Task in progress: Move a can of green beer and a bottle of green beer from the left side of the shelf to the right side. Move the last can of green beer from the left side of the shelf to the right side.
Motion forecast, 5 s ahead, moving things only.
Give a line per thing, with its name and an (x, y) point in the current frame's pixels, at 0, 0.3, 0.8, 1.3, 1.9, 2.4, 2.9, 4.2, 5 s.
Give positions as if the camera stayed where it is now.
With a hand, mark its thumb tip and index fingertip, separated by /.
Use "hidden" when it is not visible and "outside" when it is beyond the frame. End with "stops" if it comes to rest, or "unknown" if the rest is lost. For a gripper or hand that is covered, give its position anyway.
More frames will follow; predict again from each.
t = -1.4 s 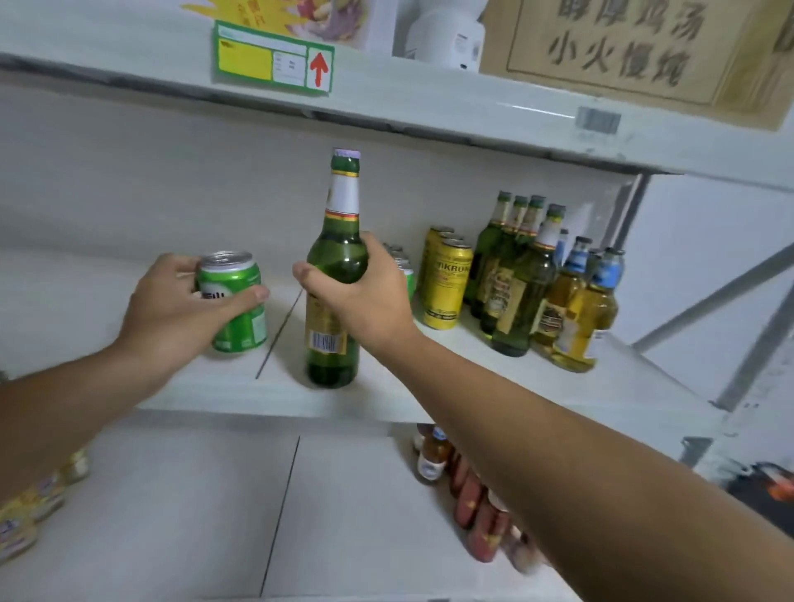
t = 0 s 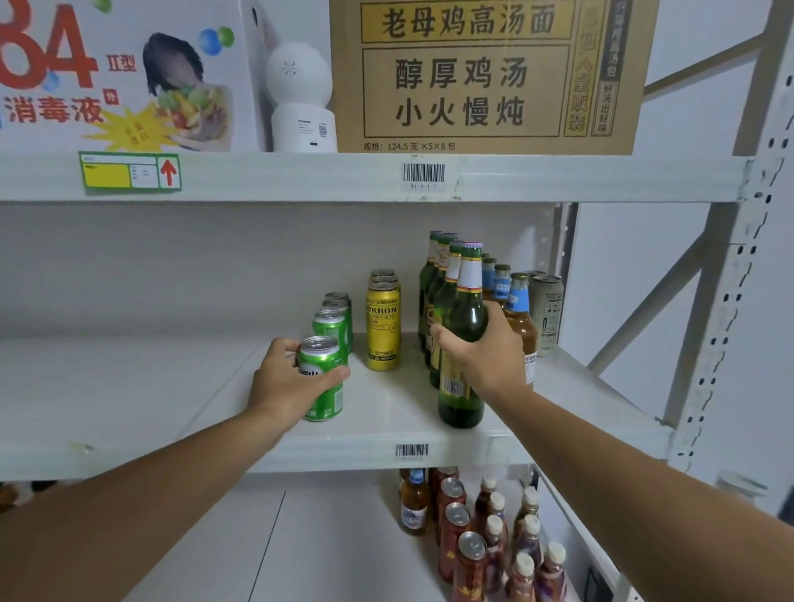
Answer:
green beer can: (320, 377) (322, 373) (324, 364) (323, 360) stops
left hand: (349, 372)/(308, 351) (349, 370)/(310, 350) (349, 362)/(308, 349) (348, 360)/(307, 347) (351, 364)/(310, 347) (289, 356)/(262, 330) (100, 394)/(101, 372) outside outside
right hand: (436, 326)/(466, 307) (437, 326)/(467, 307) (435, 325)/(466, 302) (433, 322)/(465, 303) (429, 329)/(478, 293) (372, 363)/(383, 342) (160, 403)/(179, 362) outside outside

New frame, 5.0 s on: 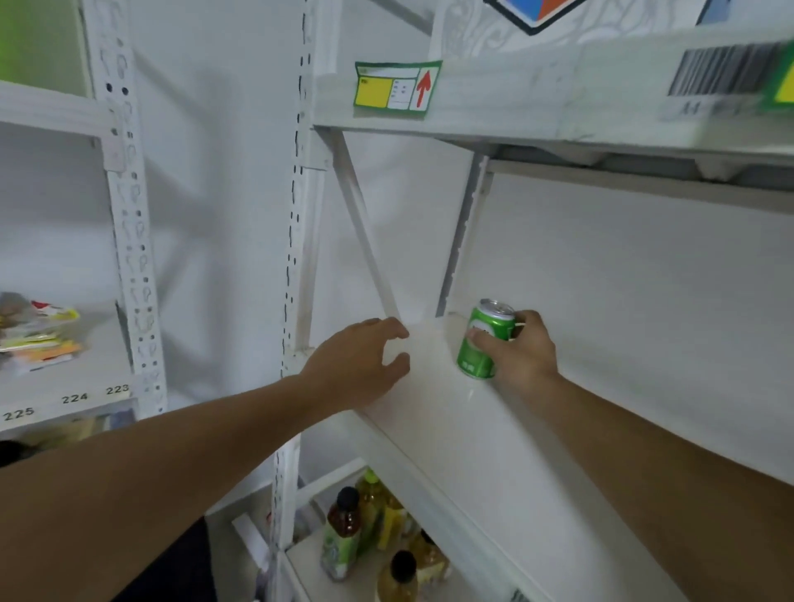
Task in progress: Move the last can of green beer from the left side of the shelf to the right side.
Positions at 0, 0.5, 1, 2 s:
green beer can: (485, 339) (758, 492) hidden hidden
left hand: (410, 351)/(408, 330) (599, 457)/(584, 419) outside unknown
right hand: (471, 335)/(502, 323) (721, 470)/(793, 458) unknown

